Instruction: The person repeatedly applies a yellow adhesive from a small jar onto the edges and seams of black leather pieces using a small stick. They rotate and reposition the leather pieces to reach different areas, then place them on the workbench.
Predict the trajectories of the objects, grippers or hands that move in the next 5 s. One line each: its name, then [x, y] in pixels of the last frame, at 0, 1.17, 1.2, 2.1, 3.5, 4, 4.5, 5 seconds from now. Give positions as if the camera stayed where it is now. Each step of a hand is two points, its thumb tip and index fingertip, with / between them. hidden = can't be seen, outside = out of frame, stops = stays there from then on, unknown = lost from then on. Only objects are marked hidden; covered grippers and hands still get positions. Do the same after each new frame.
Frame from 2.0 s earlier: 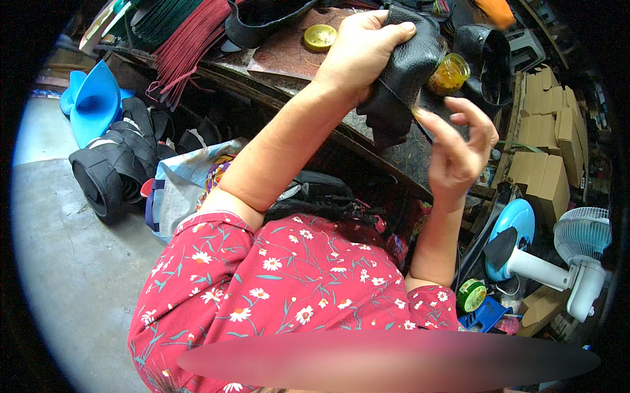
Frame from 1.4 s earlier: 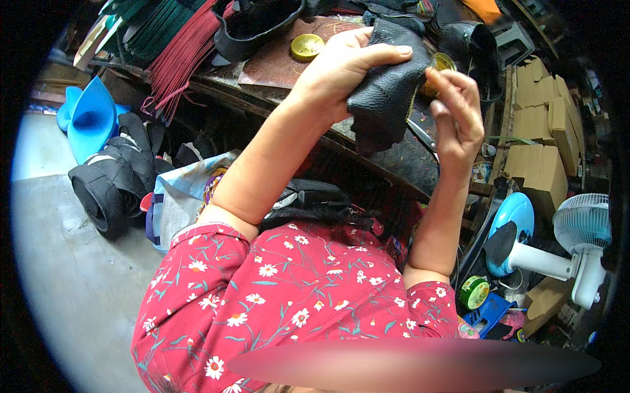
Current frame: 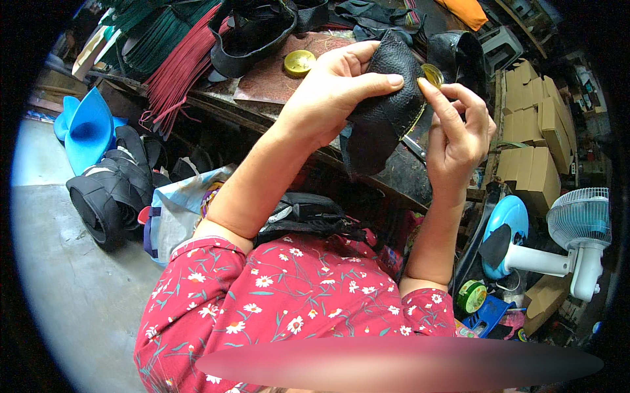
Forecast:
black leather shoe upper: [386, 106] [401, 116] [411, 114] [480, 123] [448, 119] stops
black leather shoe upper: [369, 13] [369, 13] [369, 13] [369, 13] [369, 13] [388, 19] [356, 58] [367, 96]
left hand: [405, 80]/[407, 65] [406, 82]/[412, 72] [408, 79]/[415, 69] [459, 115]/[459, 100] [402, 39]/[394, 26] [388, 24]/[378, 20] [357, 93]/[372, 79] [359, 148]/[344, 114]
right hand: [438, 118]/[423, 85] [444, 111]/[443, 88] [446, 111]/[450, 87] [515, 120]/[510, 112] [436, 80]/[450, 59] [417, 84]/[432, 75] [448, 92]/[456, 81] [409, 127]/[447, 90]

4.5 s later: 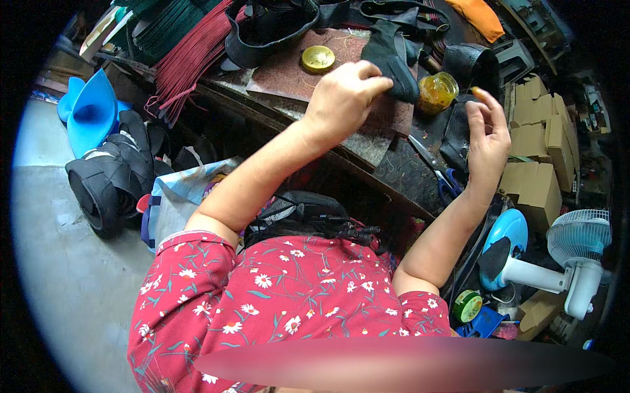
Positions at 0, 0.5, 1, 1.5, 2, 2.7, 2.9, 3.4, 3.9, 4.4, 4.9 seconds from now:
black leather shoe upper: [391, 61] [396, 99] [393, 118] [396, 128] [388, 123] [383, 123] [384, 124] [395, 107] [390, 115] [386, 111] [387, 117]
left hand: [374, 95]/[390, 82] [373, 151]/[359, 115] [396, 141]/[394, 109] [397, 144]/[400, 125] [391, 134]/[395, 114] [385, 99]/[394, 100] [390, 94]/[398, 98] [398, 88]/[409, 90] [394, 89]/[402, 93] [390, 82]/[400, 85] [393, 88]/[403, 93]
right hand: [464, 103]/[473, 92] [424, 134]/[464, 100] [409, 153]/[463, 115] [412, 132]/[448, 103] [417, 135]/[459, 102] [410, 139]/[410, 103] [409, 149]/[403, 109] [413, 143]/[418, 116] [414, 175]/[399, 130] [446, 186]/[416, 125] [459, 156]/[429, 97]

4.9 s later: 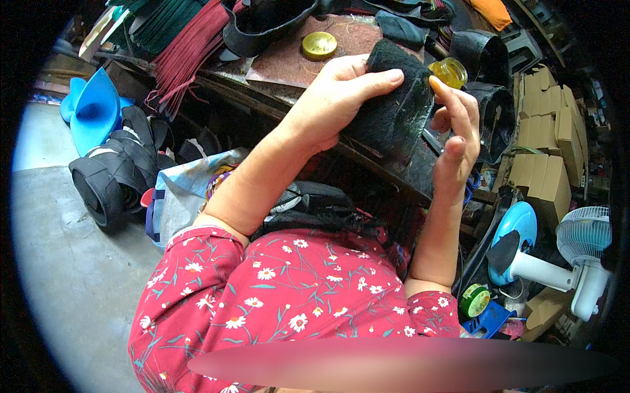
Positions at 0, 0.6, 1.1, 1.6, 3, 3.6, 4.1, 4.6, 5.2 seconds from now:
black leather shoe upper: [392, 103] [420, 81] [391, 105] [377, 89] [380, 103] [404, 91] [392, 105] [376, 97] [392, 108]
left hand: [399, 73]/[409, 78] [423, 36]/[436, 43] [407, 39]/[421, 53] [360, 24]/[381, 25] [395, 60]/[402, 54] [399, 59]/[413, 64] [408, 66]/[416, 74] [378, 43]/[392, 48] [407, 66]/[418, 67]
right hand: [470, 146]/[437, 83] [442, 107]/[458, 75] [434, 149]/[442, 75] [465, 85]/[460, 72] [421, 141]/[400, 103] [421, 117]/[430, 91] [447, 168]/[429, 94] [452, 101]/[444, 89] [483, 89]/[470, 74]

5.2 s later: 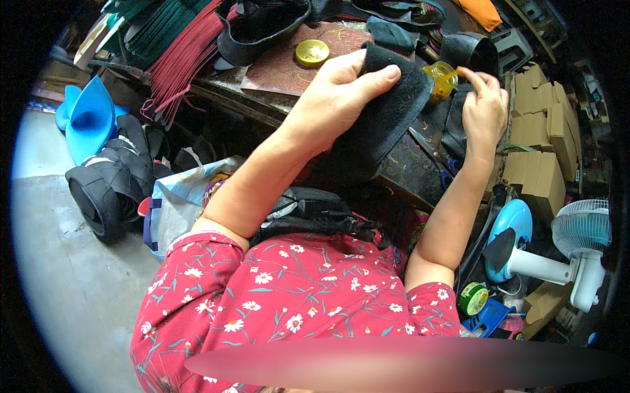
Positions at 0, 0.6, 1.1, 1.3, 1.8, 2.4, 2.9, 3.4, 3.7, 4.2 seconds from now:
black leather shoe upper: [384, 113] [390, 115] [381, 119] [381, 114] [384, 113] [383, 110] [382, 113] [380, 115] [390, 112] [403, 97]
left hand: [398, 72]/[409, 73] [402, 79]/[412, 78] [397, 70]/[402, 70] [397, 65]/[404, 69] [396, 69]/[406, 68] [392, 68]/[401, 68] [394, 77]/[404, 78] [402, 76]/[409, 75] [404, 73]/[411, 73] [406, 56]/[409, 47]
right hand: [473, 91]/[460, 76] [430, 118]/[424, 73] [418, 133]/[401, 103] [409, 139]/[387, 117] [429, 125]/[416, 103] [405, 144]/[388, 129] [426, 125]/[417, 96] [432, 115]/[421, 86] [431, 114]/[423, 80] [391, 133]/[449, 101]

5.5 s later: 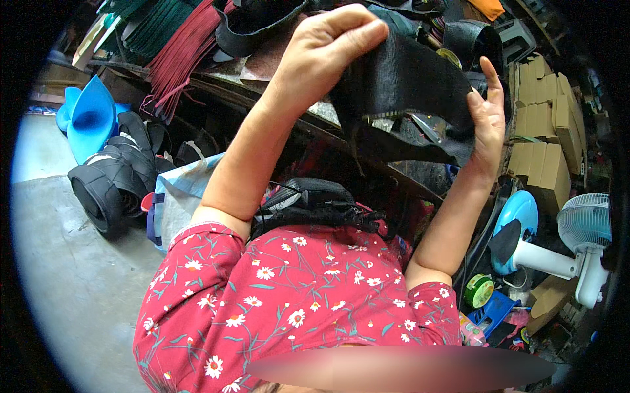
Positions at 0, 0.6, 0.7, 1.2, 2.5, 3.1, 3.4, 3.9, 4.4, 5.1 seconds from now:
black leather shoe upper: [408, 90] [411, 48] [413, 47] [388, 59] [387, 99] [389, 104] [394, 104] [392, 102] [393, 99] [412, 111]
left hand: [377, 24]/[382, 34] outside outside outside [389, 77]/[406, 58] [384, 86]/[405, 58] [395, 81]/[415, 57] [400, 65]/[417, 51] [401, 58]/[418, 45] [439, 65]/[440, 55]
right hand: [462, 95]/[481, 61] [393, 100]/[431, 61] [388, 101]/[415, 62] [412, 80]/[422, 55] [465, 70]/[451, 60] [424, 110]/[427, 71] [435, 120]/[436, 82] [432, 120]/[421, 97] [422, 124]/[409, 101] [473, 88]/[482, 47]

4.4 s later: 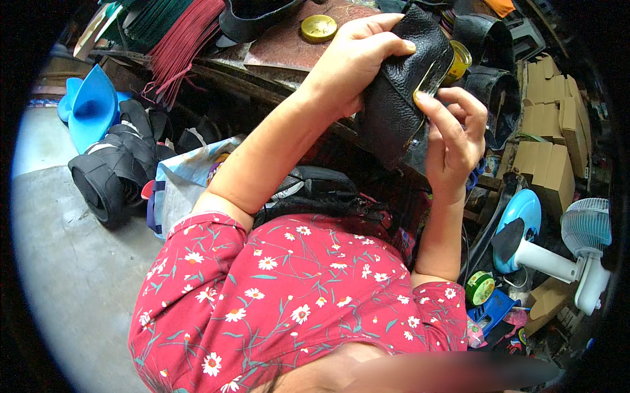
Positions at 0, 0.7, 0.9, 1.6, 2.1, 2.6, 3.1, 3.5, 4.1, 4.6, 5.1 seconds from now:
black leather shoe upper: [404, 88] [423, 102] [424, 96] [386, 82] [394, 93] [378, 93] [384, 96] [381, 80] [393, 70] [402, 84] [406, 89]
left hand: [414, 47]/[431, 35] [453, 57]/[453, 47] [454, 56]/[440, 44] [400, 37]/[414, 30] [404, 38]/[416, 37] [400, 30]/[410, 34] [401, 32]/[410, 36] [392, 34]/[400, 26] [408, 48]/[415, 27] [423, 46]/[433, 39] [427, 51]/[436, 46]
right hand: [433, 115]/[421, 92] [487, 82]/[498, 41] [487, 69]/[496, 34] [475, 64]/[463, 54] [457, 95]/[455, 60] [432, 115]/[424, 89] [437, 100]/[440, 73] [469, 83]/[456, 62] [484, 79]/[472, 63] [442, 91]/[449, 49] [452, 99]/[455, 54]

